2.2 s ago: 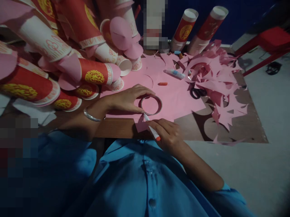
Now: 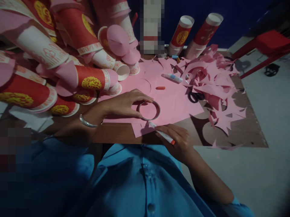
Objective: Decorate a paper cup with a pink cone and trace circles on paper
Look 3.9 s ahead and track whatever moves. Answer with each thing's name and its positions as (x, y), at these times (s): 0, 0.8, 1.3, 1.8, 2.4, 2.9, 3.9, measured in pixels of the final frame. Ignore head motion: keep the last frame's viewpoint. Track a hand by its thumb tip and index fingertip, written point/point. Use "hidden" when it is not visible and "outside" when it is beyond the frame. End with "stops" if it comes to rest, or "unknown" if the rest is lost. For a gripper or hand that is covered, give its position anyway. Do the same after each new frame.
metal bangle ring: (149, 110) (149, 110) (149, 110) (149, 97) (148, 101) (148, 98) (145, 94)
white marker with orange end: (162, 133) (167, 133) hidden hidden (195, 60) (210, 22) (223, 138)
left hand: (145, 117)/(154, 103) (144, 117)/(154, 104) (144, 116)/(155, 103) (145, 107)/(148, 89) (145, 111)/(148, 93) (145, 107)/(144, 90) (145, 104)/(142, 85)
right hand: (157, 132)/(154, 130) (164, 132)/(160, 129) unknown

